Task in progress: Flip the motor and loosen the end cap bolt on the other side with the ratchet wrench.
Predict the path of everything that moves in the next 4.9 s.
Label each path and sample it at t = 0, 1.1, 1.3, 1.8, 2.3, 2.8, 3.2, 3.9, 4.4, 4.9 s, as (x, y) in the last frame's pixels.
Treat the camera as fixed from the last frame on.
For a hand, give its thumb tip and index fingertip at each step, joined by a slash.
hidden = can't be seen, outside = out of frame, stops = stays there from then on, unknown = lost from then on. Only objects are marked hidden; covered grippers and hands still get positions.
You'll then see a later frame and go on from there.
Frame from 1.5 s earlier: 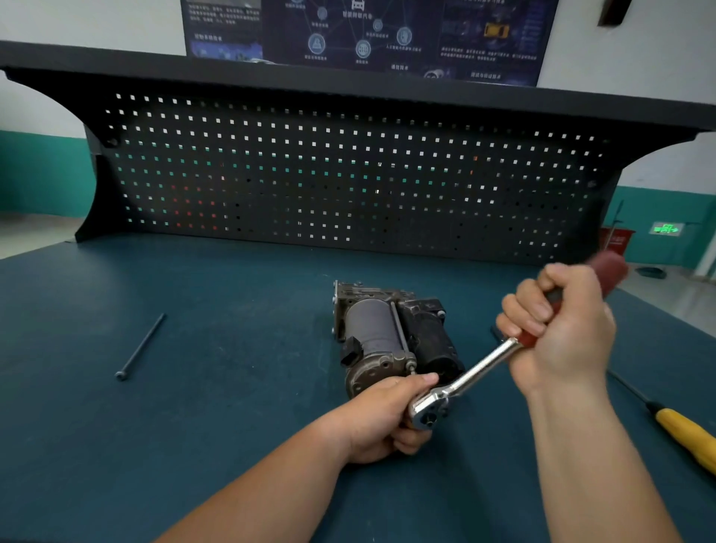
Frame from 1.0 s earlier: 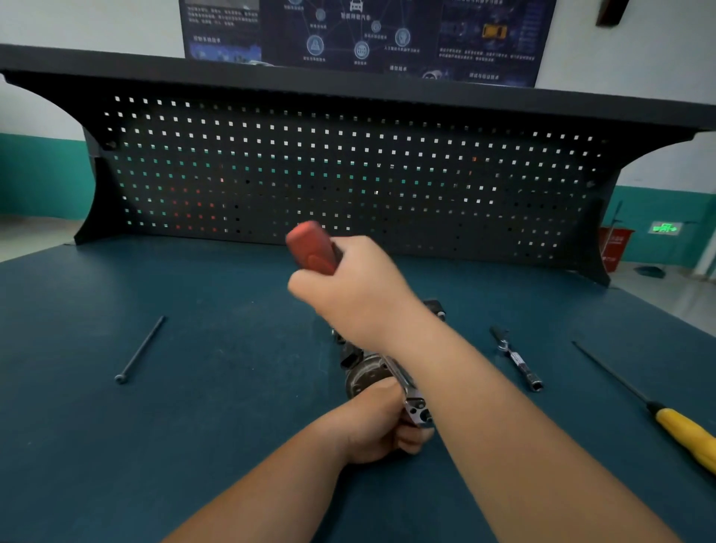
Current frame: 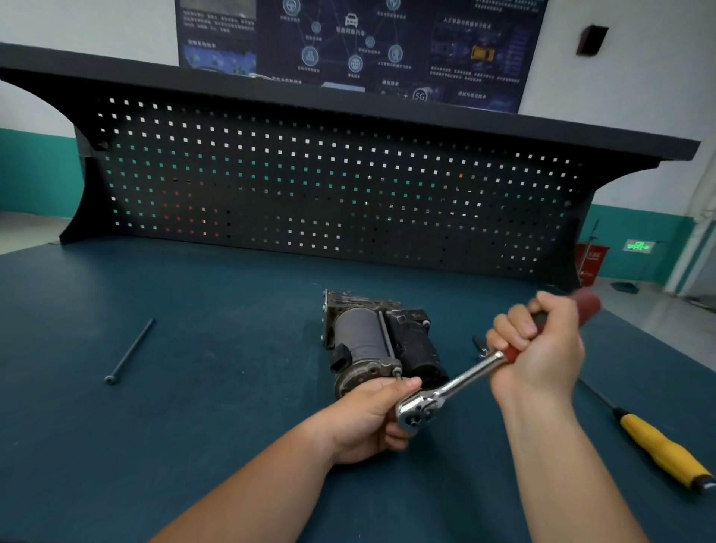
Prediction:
ratchet wrench with red handle: (499, 358) (484, 334) (499, 378) (474, 327) (327, 348) (474, 335) (503, 376) (308, 371) (418, 317) (503, 394)
left hand: (424, 378)/(427, 406) (419, 369)/(413, 402) (419, 366)/(413, 405) (422, 371)/(419, 406) (402, 418)/(399, 409) (422, 373)/(444, 418) (422, 374)/(444, 422) unknown
right hand: (529, 294)/(539, 318) (498, 260)/(511, 280) (540, 327)/(548, 350) (476, 249)/(493, 271) (257, 319)/(292, 318) (480, 258)/(495, 281) (549, 323)/(555, 345) (226, 361)/(256, 358) (385, 247)/(403, 256) (561, 351)/(563, 373)

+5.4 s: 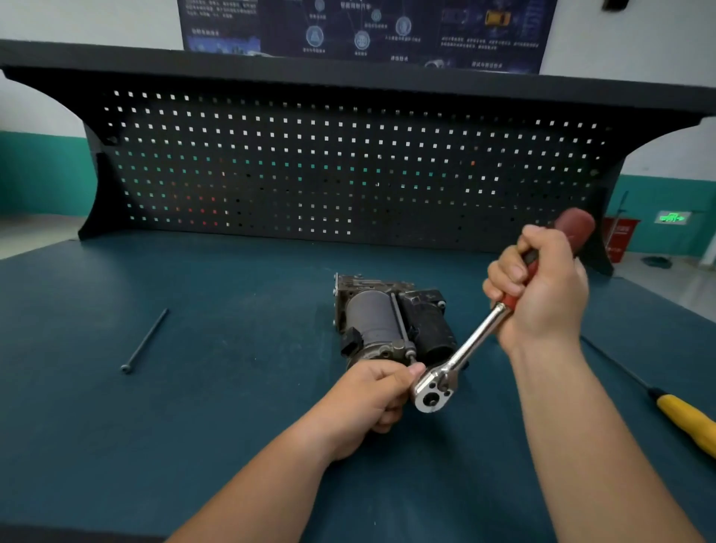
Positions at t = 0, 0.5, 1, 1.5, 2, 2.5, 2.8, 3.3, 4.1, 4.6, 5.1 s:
ratchet wrench with red handle: (501, 311) (347, 308) (480, 303) (508, 323) (526, 357) (485, 309) (374, 309) (530, 380) (511, 334) (501, 291) (440, 289)
left hand: (424, 364)/(392, 393) (379, 374)/(377, 395) (419, 382)/(421, 369) (426, 413)/(444, 373) (403, 406)/(439, 374) (418, 370)/(396, 407) (407, 390)/(393, 404) (421, 366)/(412, 399) (416, 358)/(399, 389) (436, 328)/(424, 360) (430, 355)/(427, 365)
right hand: (518, 229)/(529, 254) (287, 260)/(324, 268) (478, 216)/(490, 240) (532, 246)/(535, 268) (575, 298)/(579, 319) (483, 225)/(494, 248) (307, 251)/(347, 262) (593, 324)/(590, 339) (573, 272)/(520, 289) (534, 245)/(513, 255) (442, 269)/(396, 267)

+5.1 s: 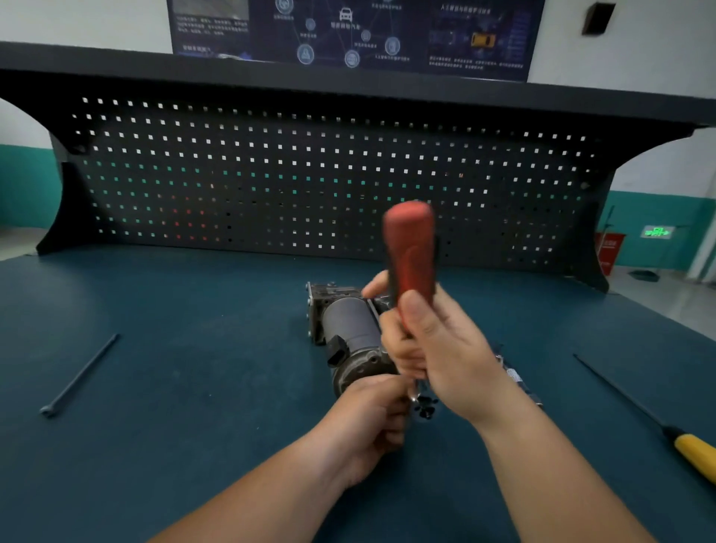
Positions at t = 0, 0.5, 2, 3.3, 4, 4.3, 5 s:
ratchet wrench with red handle: (416, 319) (500, 342) (472, 311) (358, 369) (380, 350) (494, 315) (470, 310)
left hand: (413, 390)/(407, 407) (424, 365)/(408, 400) (419, 372)/(403, 407) (405, 370)/(414, 359) (413, 393)/(412, 393) (423, 371)/(407, 412) (426, 375)/(407, 406)
right hand: (415, 295)/(365, 289) (548, 300)/(514, 312) (484, 272)/(466, 269) (330, 372)/(318, 320) (354, 357)/(347, 307) (513, 278)/(490, 274) (479, 275)/(458, 285)

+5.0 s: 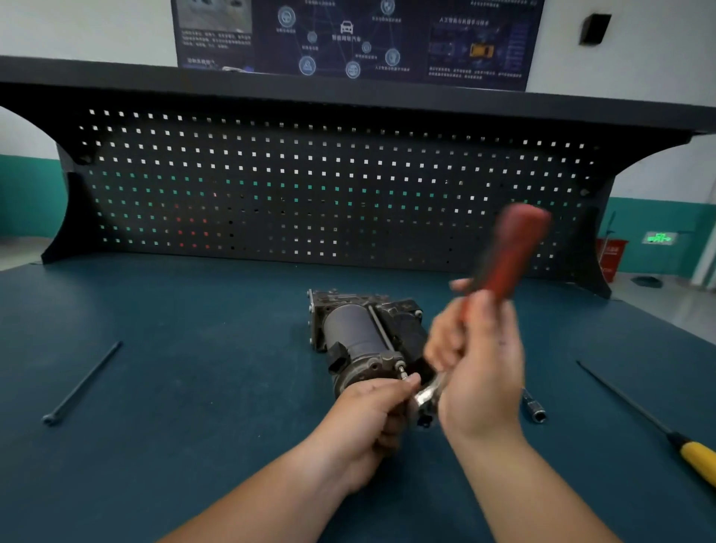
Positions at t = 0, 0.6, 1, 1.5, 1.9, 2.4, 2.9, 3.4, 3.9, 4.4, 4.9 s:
ratchet wrench with red handle: (470, 317) (403, 347) (489, 323) (366, 367) (499, 350) (421, 343) (489, 326) (497, 331) (381, 359) (503, 347) (449, 335)
left hand: (427, 382)/(408, 413) (418, 382)/(416, 405) (417, 379)/(395, 419) (414, 406)/(414, 396) (412, 367)/(399, 405) (420, 390)/(417, 414) (419, 381)/(398, 424) (416, 378)/(400, 416) (409, 411)/(410, 403) (424, 374)/(401, 414) (430, 396)/(415, 412)
right hand: (478, 282)/(457, 292) (396, 346)/(377, 330) (512, 279)/(481, 286) (340, 383)/(332, 352) (535, 309)/(515, 314) (398, 352)/(383, 328) (507, 279)/(480, 293) (530, 287)/(499, 297) (347, 373)/(344, 340) (541, 304)/(515, 309) (428, 318)/(412, 310)

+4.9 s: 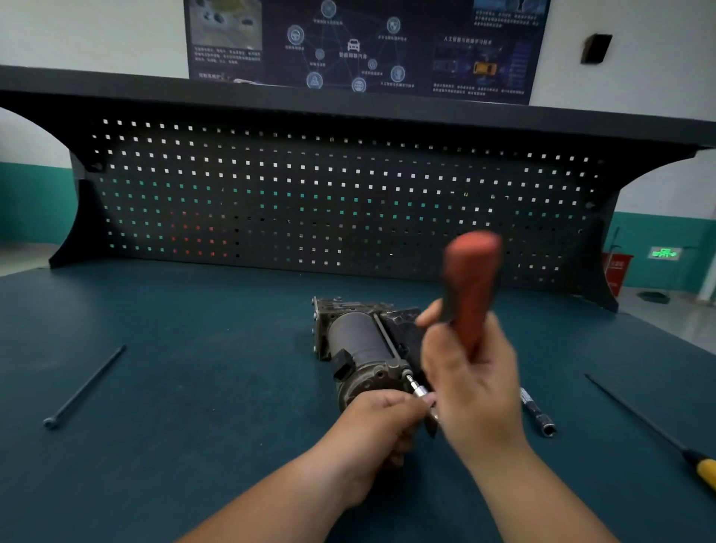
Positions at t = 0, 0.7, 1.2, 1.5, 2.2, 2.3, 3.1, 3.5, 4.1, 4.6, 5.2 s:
ratchet wrench with red handle: (460, 339) (408, 361) (511, 343) (437, 351) (415, 371) (436, 352) (439, 357) (512, 357) (478, 339) (510, 337) (513, 353)
left hand: (437, 406)/(421, 422) (432, 397)/(438, 402) (426, 382)/(405, 421) (425, 403)/(429, 420) (434, 402)/(436, 410) (430, 404)/(426, 417) (429, 403)/(430, 417) (436, 385)/(421, 427) (424, 405)/(412, 429) (440, 386)/(413, 423) (431, 380)/(411, 429)
right hand: (440, 321)/(421, 315) (363, 373)/(369, 354) (538, 287)/(516, 315) (393, 359)/(390, 356) (374, 385)/(382, 382) (388, 364)/(390, 361) (394, 362)/(386, 357) (555, 304)/(520, 329) (430, 312)/(426, 344) (517, 280)/(490, 307) (530, 298)/(526, 328)

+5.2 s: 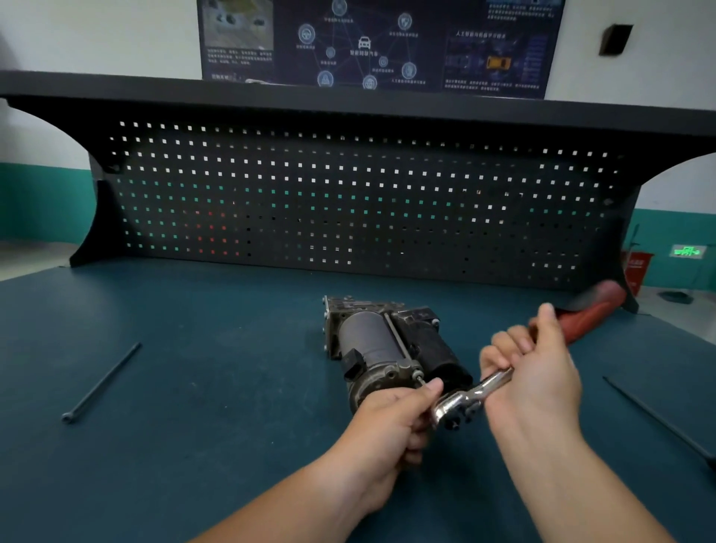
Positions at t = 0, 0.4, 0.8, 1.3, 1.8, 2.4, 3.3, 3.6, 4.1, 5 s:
ratchet wrench with red handle: (528, 355) (469, 344) (526, 364) (513, 334) (503, 338) (531, 353) (516, 331) (469, 346) (527, 334) (514, 341)
left hand: (443, 381)/(422, 431) (446, 402)/(431, 424) (448, 384)/(427, 428) (445, 393)/(429, 432) (452, 392)/(425, 424) (447, 381)/(422, 429) (448, 394)/(427, 436) (451, 408)/(439, 420) (453, 387)/(437, 434) (448, 403)/(423, 427)
right hand: (546, 298)/(542, 329) (424, 338)/(428, 330) (546, 312)/(538, 334) (495, 290)/(488, 298) (481, 304)/(476, 305) (553, 300)/(536, 318) (500, 284)/(497, 300) (422, 334)/(430, 321) (508, 288)/(513, 302) (467, 320)/(476, 338)

